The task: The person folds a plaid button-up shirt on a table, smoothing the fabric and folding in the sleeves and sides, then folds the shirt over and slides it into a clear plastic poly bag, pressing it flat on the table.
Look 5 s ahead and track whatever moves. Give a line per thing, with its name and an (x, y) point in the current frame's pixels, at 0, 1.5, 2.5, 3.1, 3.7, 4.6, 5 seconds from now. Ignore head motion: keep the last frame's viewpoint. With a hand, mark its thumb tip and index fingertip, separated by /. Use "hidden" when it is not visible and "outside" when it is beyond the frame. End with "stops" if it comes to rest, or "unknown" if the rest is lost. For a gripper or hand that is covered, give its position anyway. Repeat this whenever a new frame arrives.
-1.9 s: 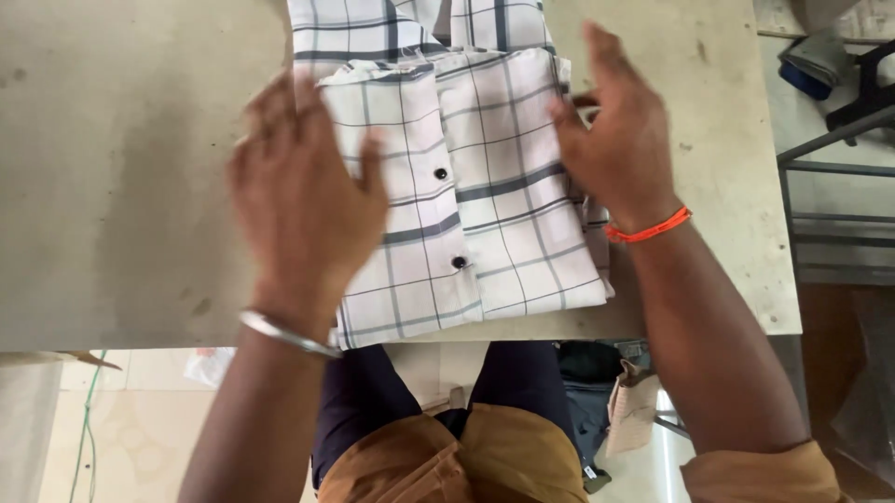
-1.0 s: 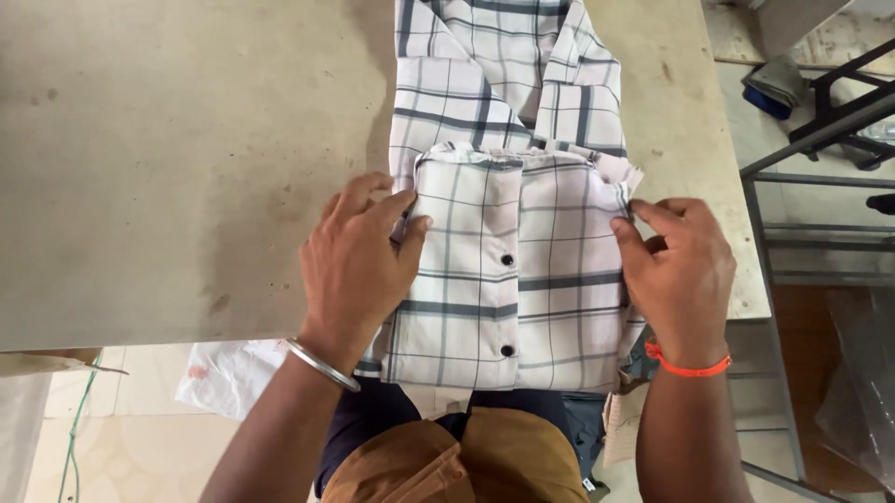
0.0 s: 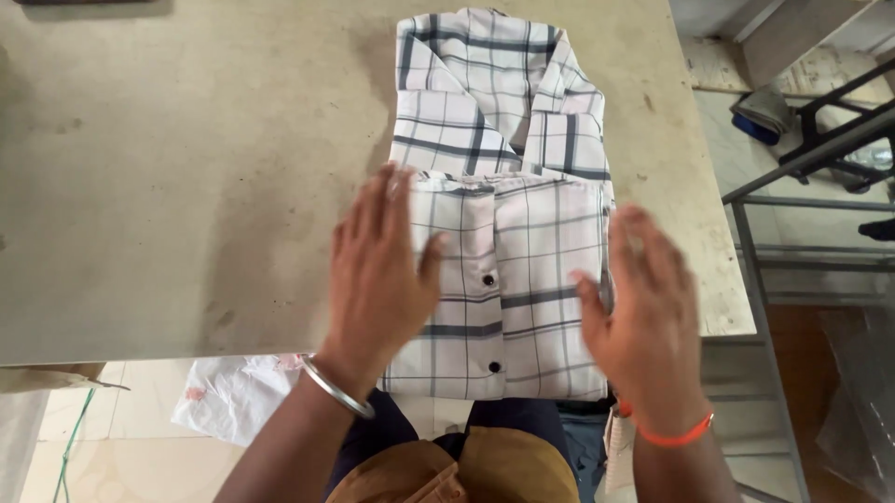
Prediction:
white plaid shirt: (498, 204) (498, 204) (509, 228) (512, 310) (510, 204) (486, 188) (492, 186)
left hand: (440, 235)/(393, 167) (510, 241)/(459, 181) (402, 368)/(434, 344) (415, 497)/(425, 482) (398, 114)/(409, 63) (397, 110)/(354, 62) (394, 99)/(383, 78)
right hand: (573, 274)/(616, 215) (535, 259)/(602, 203) (583, 374)/(572, 346) (649, 467)/(649, 452) (628, 116)/(617, 96) (558, 136)/(605, 102) (580, 132)/(590, 103)

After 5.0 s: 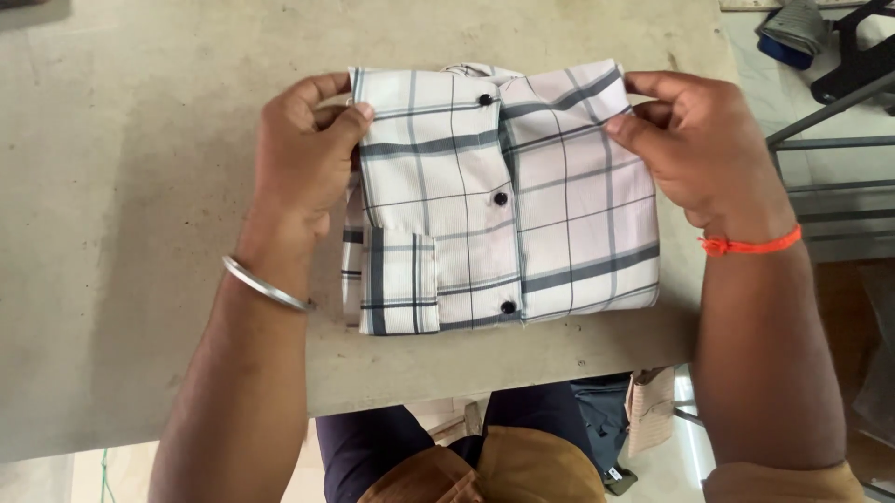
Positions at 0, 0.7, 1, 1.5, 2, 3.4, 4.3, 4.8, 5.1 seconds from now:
left hand: (372, 110)/(356, 83) (493, 160)/(456, 74) (482, 163)/(444, 89) (441, 146)/(393, 89) (443, 147)/(397, 90) (445, 152)/(395, 92) stops
right hand: (605, 129)/(615, 88) (495, 170)/(513, 86) (496, 176)/(511, 99) (498, 181)/(513, 105) (500, 182)/(515, 105) (506, 189)/(518, 113) stops

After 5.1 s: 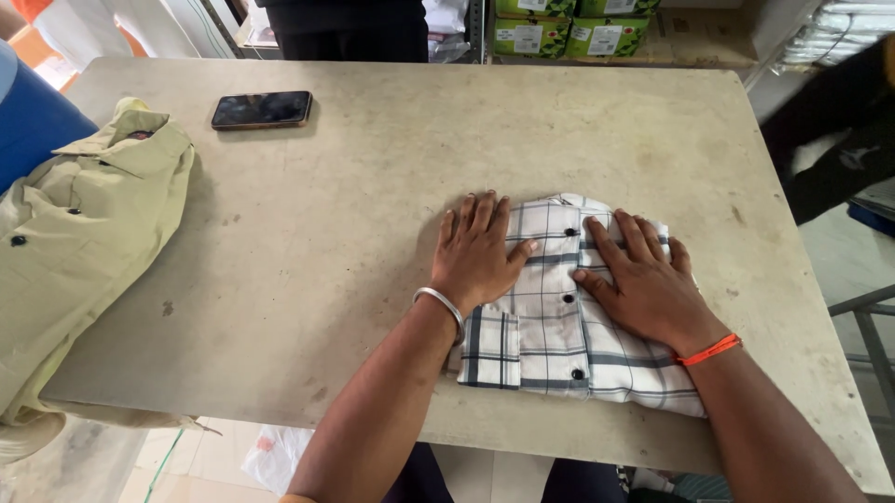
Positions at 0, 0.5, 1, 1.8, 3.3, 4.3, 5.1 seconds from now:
white plaid shirt: (569, 299) (569, 299) (569, 299) (569, 299) (569, 299) (564, 312) (730, 245)
left hand: (534, 242)/(502, 196) (534, 243)/(502, 198) (534, 243)/(502, 197) (533, 242)/(502, 196) (514, 222)/(493, 186) (461, 165)/(450, 146) (465, 183)/(462, 157)
right hand: (579, 276)/(593, 223) (578, 276)/(593, 223) (577, 276)/(593, 221) (578, 275)/(593, 221) (591, 278)/(610, 217) (648, 311)/(631, 277) (814, 263)/(829, 263)

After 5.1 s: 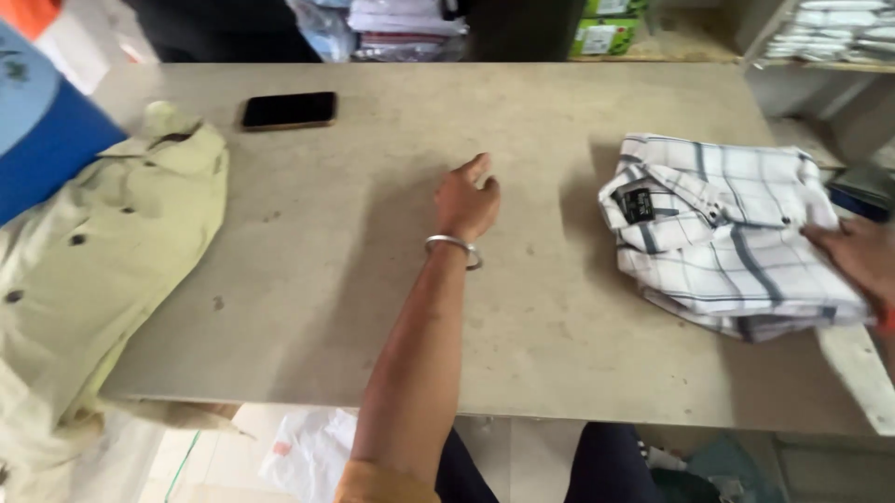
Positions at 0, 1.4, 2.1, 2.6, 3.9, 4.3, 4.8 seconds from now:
white plaid shirt: (730, 233) (625, 245) (618, 255) (609, 259) (576, 298) (572, 299) (583, 311)
left hand: (491, 178)/(486, 155) (488, 166)/(479, 151) (529, 220)/(507, 185) (515, 206)/(500, 177) (512, 215)/(501, 212) (501, 207)/(500, 184) (376, 290)/(356, 253)
right hand: (810, 245)/(823, 244) (529, 268)/(530, 216) (723, 179)/(737, 167) (670, 230)/(687, 202) (638, 226)/(636, 206) (639, 221)/(643, 192) (641, 222)/(644, 200)

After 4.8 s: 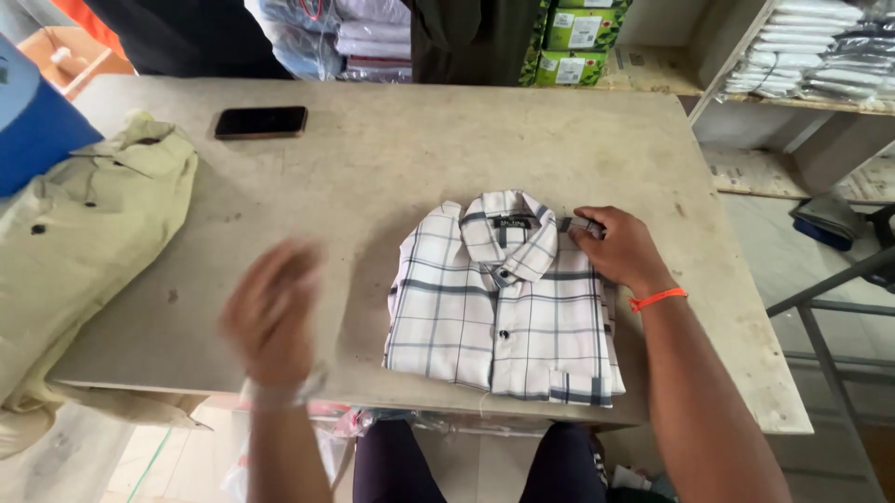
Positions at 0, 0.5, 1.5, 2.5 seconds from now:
clear plastic poly bag: hidden hidden outside (405, 501)
left hand: (309, 281)/(291, 246) (362, 426)/(333, 407) outside outside
right hand: (574, 231)/(579, 211) (568, 235)/(572, 217) outside outside

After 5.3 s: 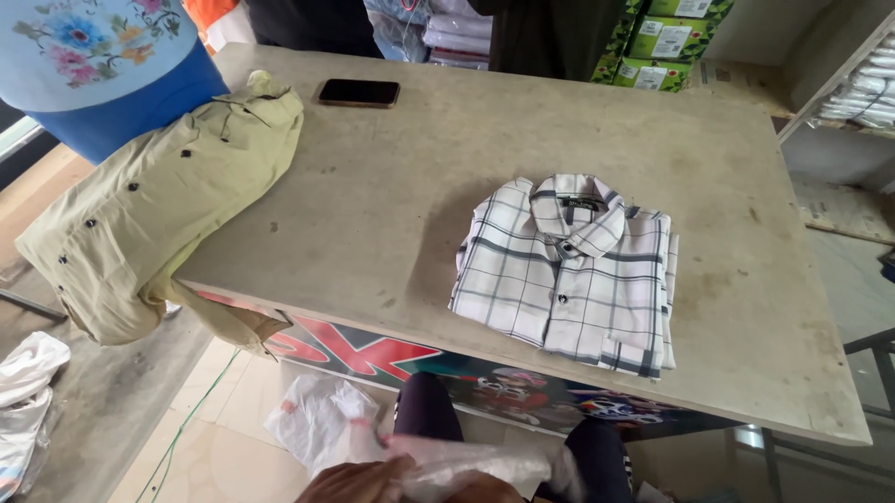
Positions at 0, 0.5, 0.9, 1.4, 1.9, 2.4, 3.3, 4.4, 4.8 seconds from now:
white plaid shirt: (566, 274) (566, 274) (566, 274) (566, 274) (579, 263) (546, 277) (533, 298) stops
clear plastic poly bag: (468, 468) (362, 418) (358, 346) (352, 242) (360, 232) (348, 239) (342, 246) (342, 248) (356, 226)

